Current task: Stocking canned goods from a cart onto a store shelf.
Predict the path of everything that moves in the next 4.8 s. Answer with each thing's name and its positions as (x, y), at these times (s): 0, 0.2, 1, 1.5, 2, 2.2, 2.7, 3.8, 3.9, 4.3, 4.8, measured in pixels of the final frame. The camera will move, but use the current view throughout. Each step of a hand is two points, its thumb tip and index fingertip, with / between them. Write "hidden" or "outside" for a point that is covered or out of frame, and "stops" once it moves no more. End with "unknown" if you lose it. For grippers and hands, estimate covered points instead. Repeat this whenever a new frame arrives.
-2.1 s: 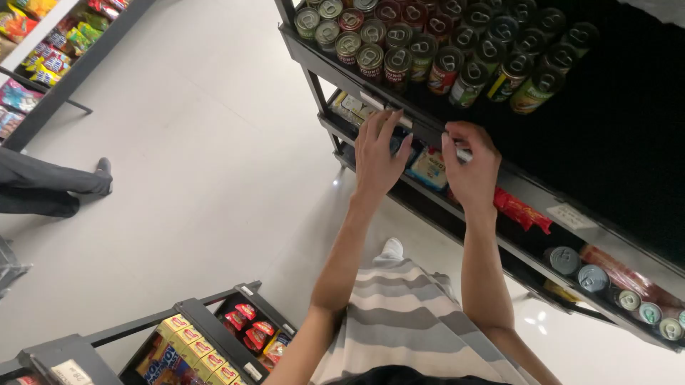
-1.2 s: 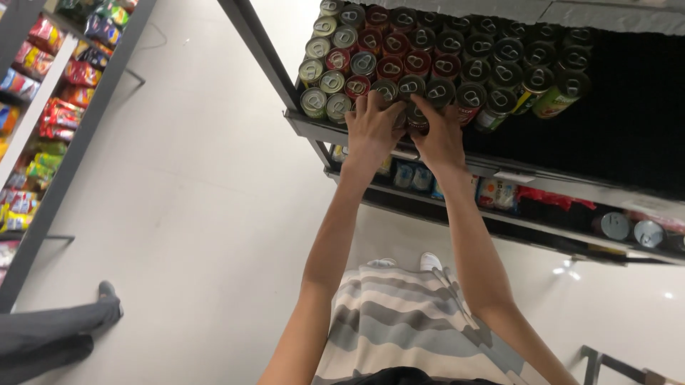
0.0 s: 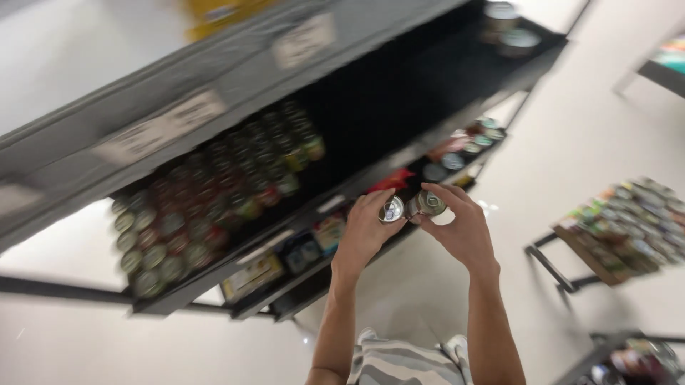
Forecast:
red and white label can: (392, 209) (508, 211) outside outside outside outside outside stops
green and orange label can: (427, 203) (557, 215) outside outside outside outside outside stops
left hand: (404, 222)/(392, 190) (515, 227)/(511, 192) outside outside outside outside outside (529, 148)/(504, 120) (483, 164)/(455, 140) (288, 212)/(266, 201) (275, 189)/(255, 170)
right hand: (414, 220)/(425, 182) (535, 229)/(555, 193) outside outside outside outside outside (567, 133)/(576, 92) (517, 144)/(516, 107) (322, 184)/(312, 156) (287, 181)/(279, 148)

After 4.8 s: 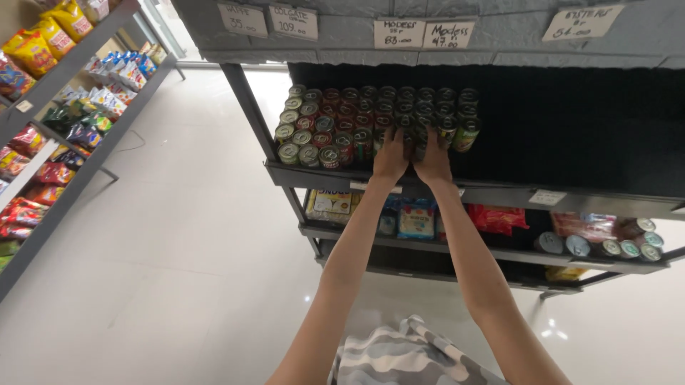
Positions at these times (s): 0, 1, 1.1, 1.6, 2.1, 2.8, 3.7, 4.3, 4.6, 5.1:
red and orange label can: (400, 141) (573, 201) (642, 246) outside outside outside outside outside outside outside
green and white label can: (422, 143) (635, 219) outside outside outside outside outside outside outside outside
left hand: (403, 154)/(399, 128) (582, 216)/(579, 182) (646, 265)/(654, 227) outside outside outside outside outside outside outside
right hand: (414, 155)/(430, 124) (610, 222)/(659, 210) (684, 273)/outside outside outside outside outside outside outside outside

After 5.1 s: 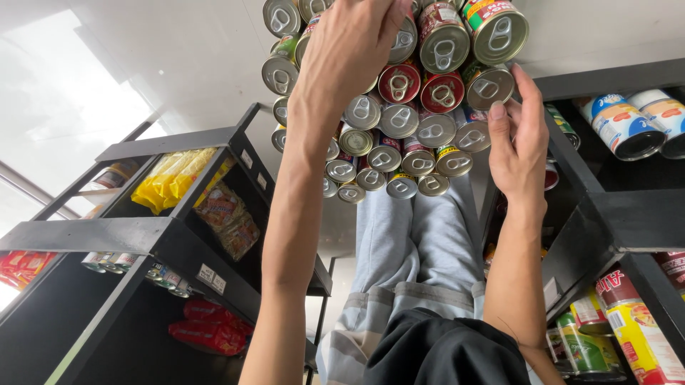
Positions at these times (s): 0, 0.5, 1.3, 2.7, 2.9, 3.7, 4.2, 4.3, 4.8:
left hand: (404, 0)/(392, 3) (361, 89)/(352, 42) outside outside outside outside outside outside outside
right hand: (496, 106)/(515, 72) (510, 123)/(531, 86) outside outside outside outside outside outside outside

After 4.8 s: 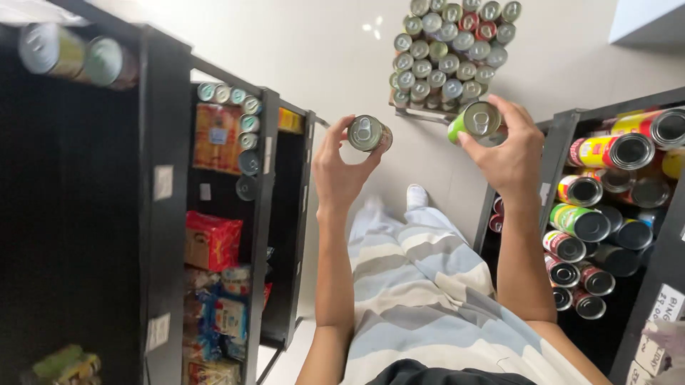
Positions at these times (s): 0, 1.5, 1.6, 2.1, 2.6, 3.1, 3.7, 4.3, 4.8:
yellow and red label can: (368, 134) outside outside outside outside outside outside outside outside
lime green label can: (475, 122) (511, 3) (511, 6) (512, 10) (513, 9) (513, 8) (513, 8) (515, 9) outside
left hand: (380, 146)/(351, 116) (471, 12)/outside (471, 13)/outside (476, 15)/outside (475, 18)/outside (480, 13)/outside (484, 11)/outside (486, 22)/outside (466, 24)/outside
right hand: (461, 134)/(489, 98) (502, 14)/outside (502, 18)/outside (499, 31)/outside (498, 21)/outside (503, 29)/(534, 1) (501, 33)/(530, 8) (500, 30)/(531, 3) (497, 22)/outside

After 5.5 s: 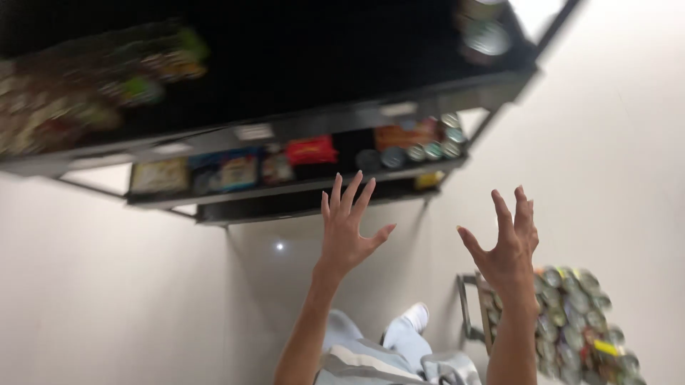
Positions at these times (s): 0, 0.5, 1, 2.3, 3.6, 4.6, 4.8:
white and red label silver-top can: hidden (58, 123) (58, 123) (94, 113) (580, 302) (620, 307) (621, 307)
green label gold-top can: hidden (79, 117) (79, 117) (116, 124) (613, 365) (626, 332) (630, 331)
left hand: (394, 230)/(374, 184) (131, 252)/(78, 223) (84, 161)/(69, 145) (117, 121)/(89, 93) (565, 314)/(592, 295) (599, 315)/(625, 303) (598, 314)/(628, 304)
right hand: (459, 234)/(494, 193) (178, 231)/(176, 181) (100, 156)/(103, 119) (116, 134)/(132, 103) (592, 357)/(632, 373) (600, 336)/(635, 335) (601, 335)/(640, 338)

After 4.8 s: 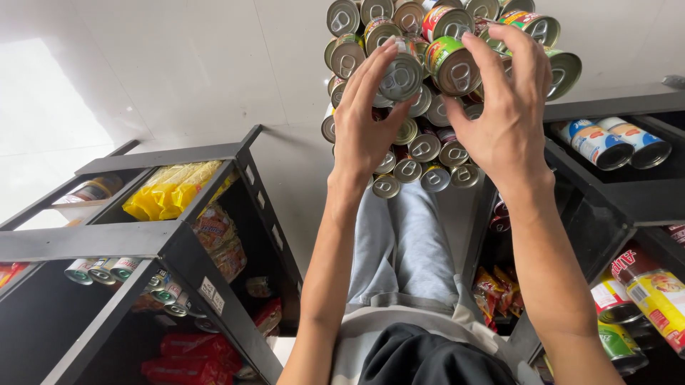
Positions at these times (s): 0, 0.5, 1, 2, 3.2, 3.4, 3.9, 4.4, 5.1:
white and red label silver-top can: (397, 73) (407, 59) (416, 51) stops
left hand: (411, 99)/(394, 46) (414, 93)/(405, 30) (398, 115)/(374, 51) outside outside outside outside outside outside
right hand: (452, 104)/(471, 48) (457, 123)/(492, 66) (457, 137)/(495, 84) outside outside outside outside outside outside

